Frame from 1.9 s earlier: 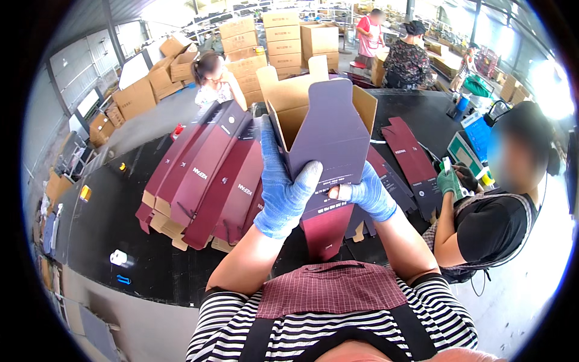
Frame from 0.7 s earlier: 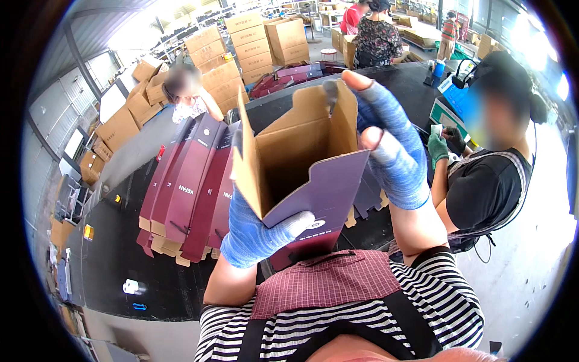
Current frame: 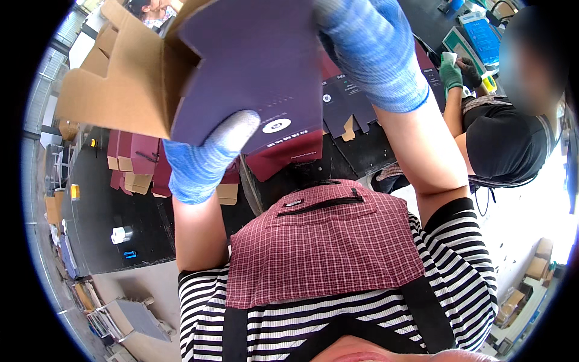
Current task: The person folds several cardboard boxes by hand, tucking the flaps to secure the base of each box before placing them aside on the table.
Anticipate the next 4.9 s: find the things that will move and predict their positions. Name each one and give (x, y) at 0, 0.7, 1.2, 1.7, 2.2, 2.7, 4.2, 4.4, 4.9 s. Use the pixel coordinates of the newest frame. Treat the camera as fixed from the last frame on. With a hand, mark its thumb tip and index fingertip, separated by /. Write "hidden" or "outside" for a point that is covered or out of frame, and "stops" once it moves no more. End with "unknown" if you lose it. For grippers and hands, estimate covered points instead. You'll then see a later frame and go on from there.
maroon and navy cardboard box: (249, 91) (302, 54) (303, 48) (304, 48) (301, 52) (308, 56) (293, 73) (288, 73) (284, 71)
left hand: (252, 110)/(223, 66) (306, 135)/(219, 30) (310, 141)/(239, 32) (317, 136)/(245, 30) (313, 130)/(231, 6) (318, 135)/(321, 47) (325, 158)/(284, 67) (324, 155)/(281, 70) (315, 162)/(275, 70)
right hand: outside (347, 37)/outside (338, 58)/outside (369, 40)/outside (349, 41)/outside (354, 59)/outside (356, 78)/(320, 33) (350, 80)/(320, 41) (345, 81)/(307, 45)

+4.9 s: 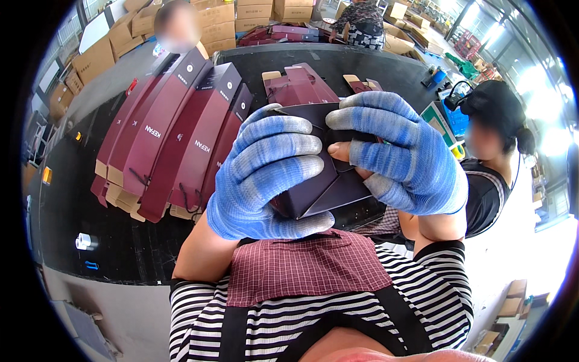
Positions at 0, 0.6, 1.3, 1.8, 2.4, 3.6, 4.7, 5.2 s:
maroon and navy cardboard box: (322, 163) (318, 163) (318, 164) (320, 163) (326, 169) (224, 109) (178, 122) (178, 122)
maroon and navy cardboard box: (364, 87) (364, 87) (364, 87) (364, 87) (364, 87) (364, 87) (352, 119) (378, 118)
left hand: (323, 223)/(322, 164) (326, 216)/(321, 166) (322, 218)/(320, 166) (321, 214)/(317, 164) (318, 206)/(290, 142) (198, 148)/(202, 120) (230, 187)/(228, 170) (284, 173)/(295, 147)
right hand: (362, 181)/(341, 150) (351, 177)/(330, 140) (359, 187)/(331, 139) (359, 204)/(336, 146) (387, 186)/(372, 139) (331, 198)/(326, 195) (391, 160)/(388, 154) (349, 184)/(348, 184)

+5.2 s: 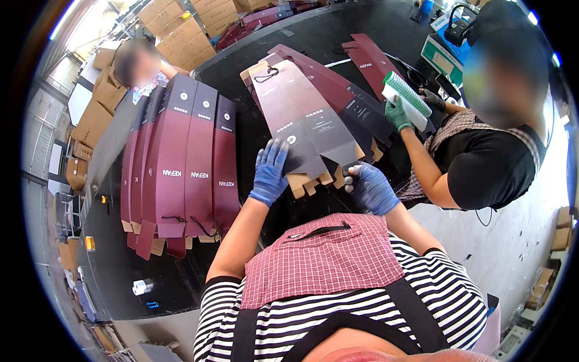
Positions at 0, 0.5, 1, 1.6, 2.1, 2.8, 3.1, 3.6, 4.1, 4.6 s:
maroon and navy cardboard box: (305, 119) (235, 106) (234, 151) (244, 149) (259, 142) (255, 176) (252, 173) (250, 189) (247, 187) (248, 194)
left hand: (287, 171)/(286, 142) (191, 158)/(178, 138) (192, 192)/(169, 155) (230, 206)/(189, 147) (263, 185)/(168, 141) (252, 220)/(237, 184) (257, 227)/(225, 173) (274, 232)/(222, 159) (273, 233)/(227, 161) (276, 241)/(230, 162)
right hand: (354, 165)/(353, 165) (324, 99)/(331, 40) (273, 128)/(241, 63) (259, 129)/(219, 92) (261, 164)/(237, 107) (259, 153)/(221, 126) (309, 215)/(254, 65) (289, 242)/(232, 183) (279, 238)/(227, 190) (291, 251)/(235, 206)

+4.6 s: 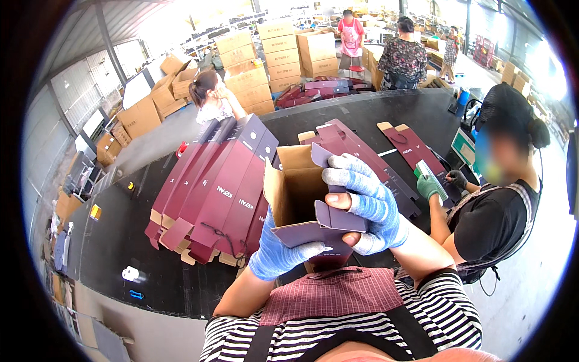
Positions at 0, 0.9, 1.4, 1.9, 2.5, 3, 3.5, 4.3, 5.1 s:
maroon and navy cardboard box: (315, 210) (318, 207) (306, 207) (310, 207) (308, 212) (313, 210) (318, 207) (318, 211) (325, 203)
left hand: (325, 248)/(304, 188) (324, 253)/(306, 197) (321, 251)/(301, 180) (297, 224)/(275, 159) (303, 235)/(272, 153) (298, 221)/(267, 152) (294, 224)/(304, 194) (306, 237)/(309, 204) (308, 248)/(307, 198)
right hand: (347, 240)/(326, 198) (313, 178)/(301, 148) (331, 258)/(322, 209) (331, 227)/(330, 182) (329, 229)/(307, 202) (326, 240)/(320, 198) (330, 251)/(328, 186) (331, 252)/(331, 188) (342, 244)/(338, 169)

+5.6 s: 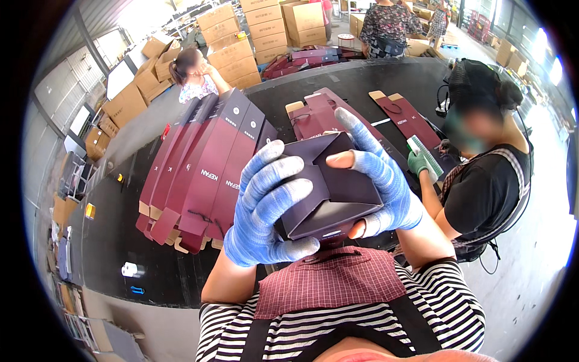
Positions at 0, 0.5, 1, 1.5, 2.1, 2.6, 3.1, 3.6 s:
maroon and navy cardboard box: (327, 186) (338, 192) (338, 184) (200, 90) (181, 139) (175, 152) stops
left hand: (318, 244)/(305, 181) (330, 253)/(322, 196) (335, 237)/(293, 164) (203, 138)/(162, 78) (195, 151)/(185, 131) (282, 240)/(277, 222) (284, 249)/(275, 232) (285, 247)/(277, 230)
right hand: (349, 242)/(335, 153) (358, 158)/(333, 120) (358, 233)/(352, 171) (378, 153)/(378, 127) (378, 240)/(378, 236) (376, 224)/(379, 216) (384, 223)/(394, 211) (387, 221)/(396, 207)

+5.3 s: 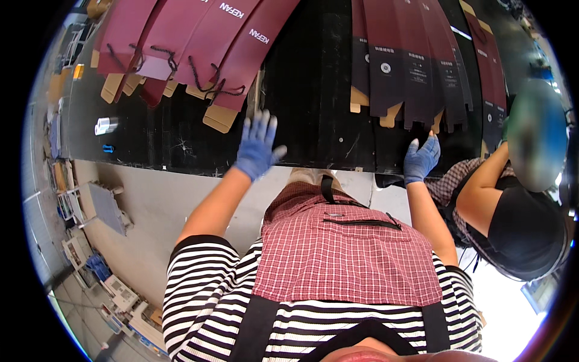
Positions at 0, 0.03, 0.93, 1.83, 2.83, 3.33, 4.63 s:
stack of flat maroon and navy boxes: (403, 45) (403, 45) (403, 45) (414, 32) (428, 16) stops
left hand: (280, 156)/(275, 129) (281, 167)/(275, 139) (358, 165)/(365, 164) (408, 46)/(393, 17) (395, 37)/(391, 20) (396, 30)/(394, 14) (388, 24)/(382, 15)
right hand: (417, 141)/(433, 132) (417, 141)/(434, 132) (410, 145)/(429, 137) (453, 73)/(465, 83) (404, 17)/(402, 12) (401, 17)/(399, 11) (384, 20)/(380, 20)

